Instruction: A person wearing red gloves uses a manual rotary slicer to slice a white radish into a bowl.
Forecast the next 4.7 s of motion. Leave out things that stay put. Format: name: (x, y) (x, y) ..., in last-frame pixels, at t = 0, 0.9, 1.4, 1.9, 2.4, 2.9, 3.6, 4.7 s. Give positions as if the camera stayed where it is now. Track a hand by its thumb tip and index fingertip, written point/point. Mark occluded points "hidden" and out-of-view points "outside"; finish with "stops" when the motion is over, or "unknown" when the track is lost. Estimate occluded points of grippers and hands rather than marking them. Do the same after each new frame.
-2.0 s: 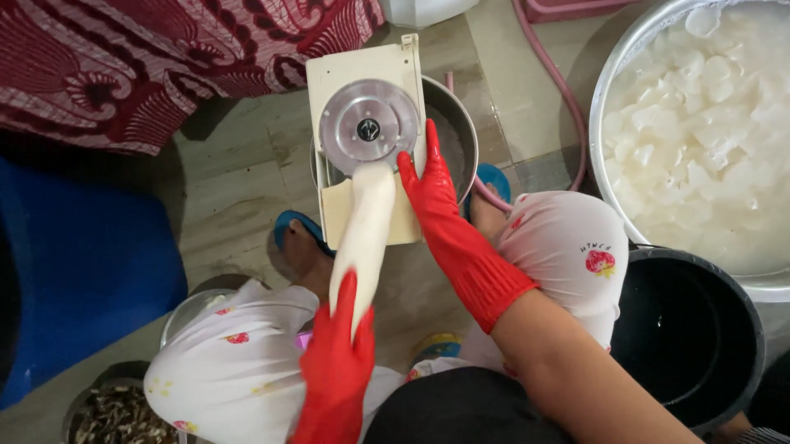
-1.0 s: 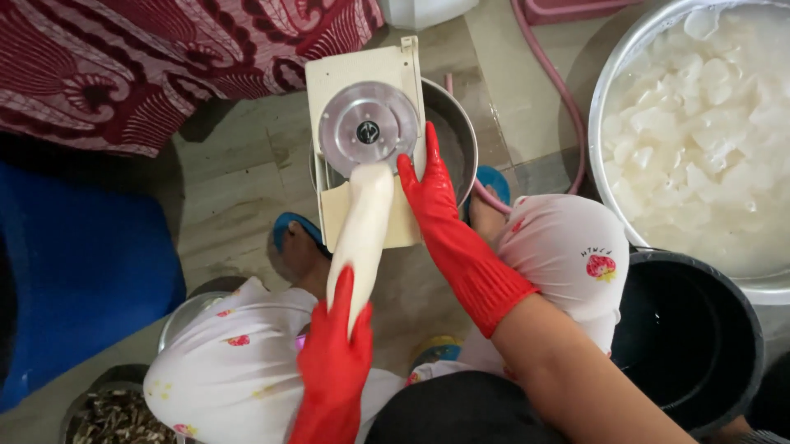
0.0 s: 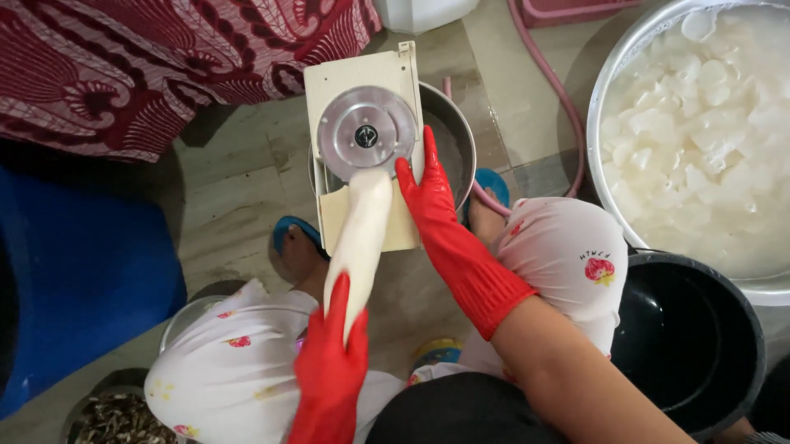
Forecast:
peeled white radish: (358, 250) (356, 278) (361, 277) (360, 275) (359, 275) (344, 223) (354, 255) (348, 274)
left hand: (362, 323)/(343, 282) (363, 347)/(343, 302) (362, 347)/(344, 300) (363, 344)/(342, 298) (363, 343)/(341, 297) (319, 290)/(315, 260) (352, 334)/(336, 290) (348, 352)/(326, 308)
right hand: (399, 168)/(428, 129) (398, 168)/(427, 129) (400, 169)/(430, 130) (399, 169)/(428, 130) (397, 169)/(427, 129) (392, 165)/(405, 132) (407, 161)/(410, 131) (399, 162)/(427, 132)

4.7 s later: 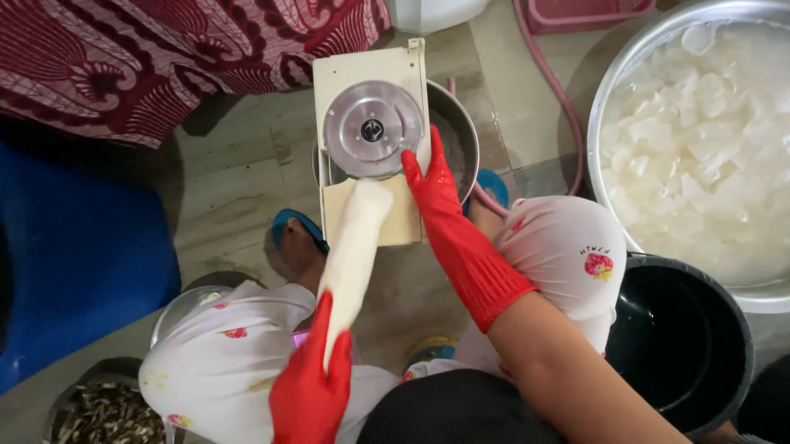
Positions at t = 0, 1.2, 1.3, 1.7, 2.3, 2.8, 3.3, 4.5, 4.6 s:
peeled white radish: (351, 265) (364, 205) (361, 202) (356, 242) (356, 220) (355, 204) (359, 199) (344, 203) (351, 205)
left hand: (347, 342)/(328, 298) (360, 277)/(339, 242) (361, 266)/(341, 233) (352, 320)/(330, 284) (350, 292)/(329, 257) (355, 264)/(332, 231) (353, 267)/(330, 233) (329, 272)/(325, 233) (320, 284)/(329, 244)
right hand: (404, 158)/(433, 130) (408, 155)/(436, 128) (405, 149)/(433, 127) (406, 159)/(434, 129) (406, 159)/(433, 129) (405, 148)/(434, 126) (407, 160)/(435, 129) (369, 176)/(382, 173) (368, 166)/(372, 177)

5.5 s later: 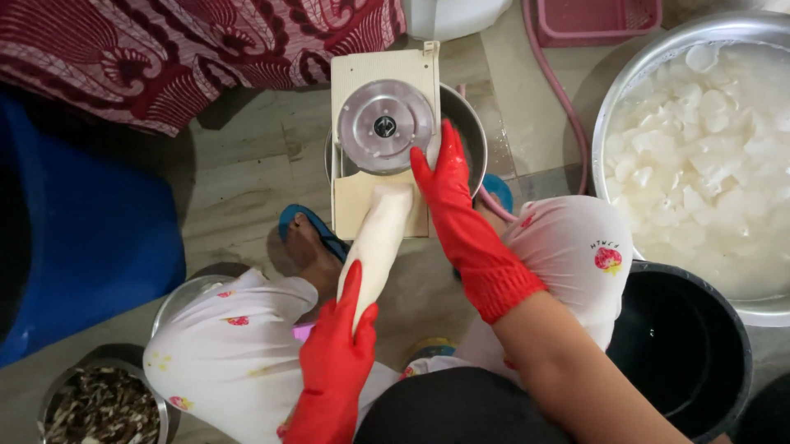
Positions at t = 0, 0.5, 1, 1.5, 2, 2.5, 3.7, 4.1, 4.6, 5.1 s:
peeled white radish: (374, 252) (377, 199) (368, 213) (373, 227) (373, 237) (370, 236) (383, 189) (381, 194) (381, 189) (363, 244)
left hand: (371, 317)/(355, 269) (375, 263)/(357, 217) (367, 271)/(346, 231) (373, 287)/(352, 249) (376, 292)/(354, 256) (369, 301)/(348, 257) (382, 241)/(357, 202) (382, 248)/(359, 210) (381, 238)/(356, 198) (326, 279)/(353, 288)
right hand: (415, 153)/(445, 120) (418, 155)/(448, 126) (410, 156)/(445, 126) (410, 147)/(446, 120) (411, 148)/(446, 121) (413, 160)/(447, 128) (414, 152)/(449, 124) (414, 151)/(449, 125) (417, 153)/(451, 126) (392, 224)/(369, 177)

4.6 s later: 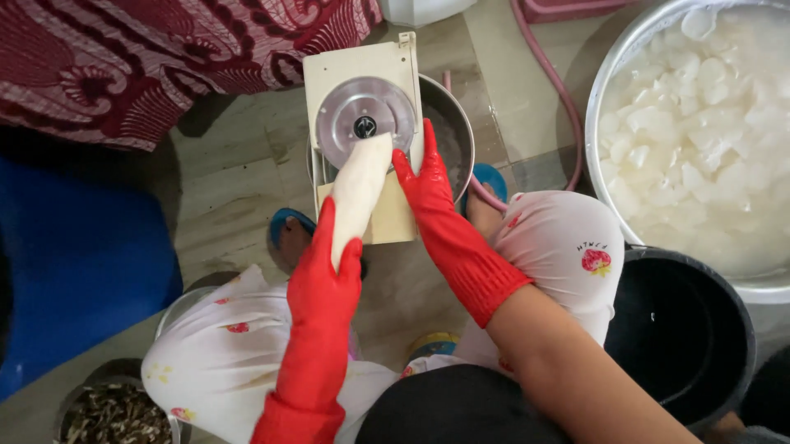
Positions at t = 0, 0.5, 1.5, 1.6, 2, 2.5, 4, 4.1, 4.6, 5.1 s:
peeled white radish: (357, 195) (347, 250) (365, 252) (362, 250) (356, 208) (358, 217) (353, 214) (353, 191) (352, 186) (359, 193)
left hand: (361, 244)/(332, 206) (313, 288)/(342, 295) (383, 296)/(367, 266) (384, 296)/(367, 265) (372, 246)/(354, 214) (360, 252)/(349, 223) (364, 249)/(350, 225) (365, 232)/(348, 205) (366, 224)/(350, 197) (376, 229)/(353, 201)
right hand: (396, 152)/(430, 120) (375, 228)/(344, 183) (412, 152)/(417, 111) (407, 152)/(429, 119) (404, 148)/(431, 123) (398, 147)/(428, 124) (404, 156)/(431, 128) (405, 155)/(430, 128) (400, 146)/(429, 126) (401, 143)/(429, 123)

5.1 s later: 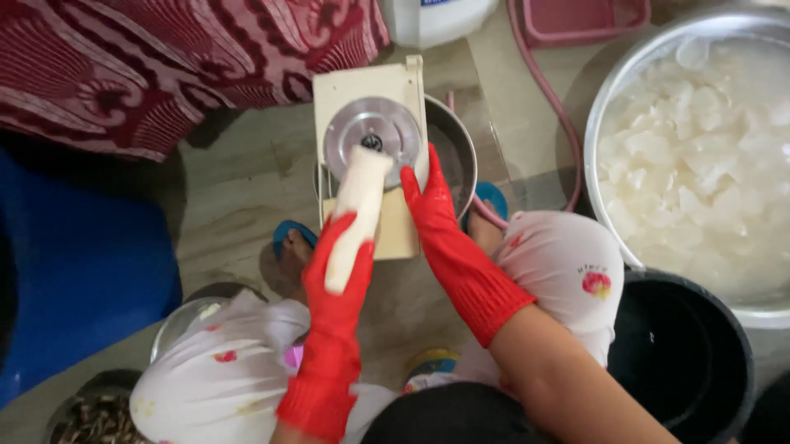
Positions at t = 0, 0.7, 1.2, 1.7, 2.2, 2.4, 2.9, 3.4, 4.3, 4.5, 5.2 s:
peeled white radish: (357, 216) (357, 287) (352, 286) (353, 285) (354, 283) (350, 207) (368, 250) (354, 254) (361, 225) (365, 214) (357, 197)
left hand: (374, 251)/(351, 224) (367, 316)/(353, 288) (362, 315)/(348, 289) (365, 313)/(352, 287) (372, 310)/(351, 283) (368, 239)/(345, 215) (395, 287)/(364, 238) (355, 309)/(331, 265) (368, 273)/(348, 235) (373, 249)/(353, 211) (365, 238)/(339, 201)
right hand: (398, 164)/(426, 143) (401, 178)/(428, 150) (400, 180)/(426, 152) (398, 178)/(425, 151) (395, 165)/(423, 143) (395, 167)/(423, 145) (366, 188)/(398, 163) (376, 215)/(385, 191) (395, 168)/(422, 148) (401, 163)/(424, 144) (389, 166)/(422, 144)

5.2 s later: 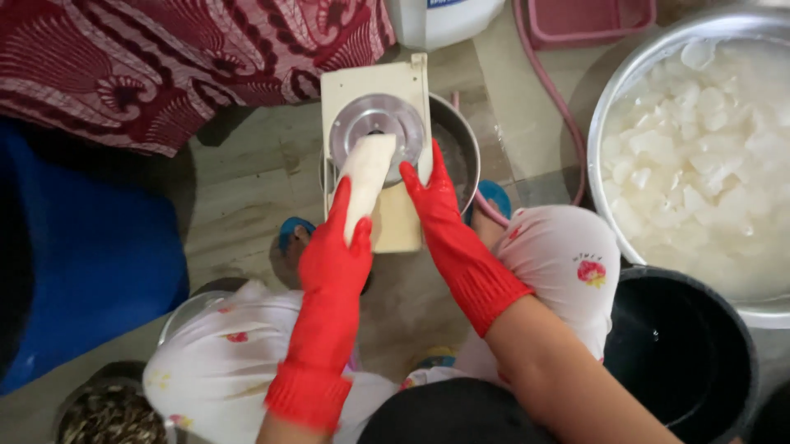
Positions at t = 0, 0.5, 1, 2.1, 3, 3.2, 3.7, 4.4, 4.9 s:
peeled white radish: (363, 184) (366, 188) (367, 197) (362, 177) (368, 169) (377, 168) (371, 169) stops
left hand: (369, 224)/(346, 187) (364, 234)/(344, 193) (366, 242)/(346, 203) (369, 217)/(344, 182) (375, 221)/(337, 189) (377, 220)/(343, 191) (374, 223)/(339, 190) (383, 219)/(343, 192) (380, 216)/(340, 189)
right hand: (395, 157)/(428, 137) (402, 167)/(429, 141) (403, 167)/(430, 140) (410, 158)/(441, 142) (425, 191)/(427, 174) (422, 186)/(427, 172) (435, 178)/(445, 173) (469, 162)/(478, 157) (480, 159)/(486, 154)

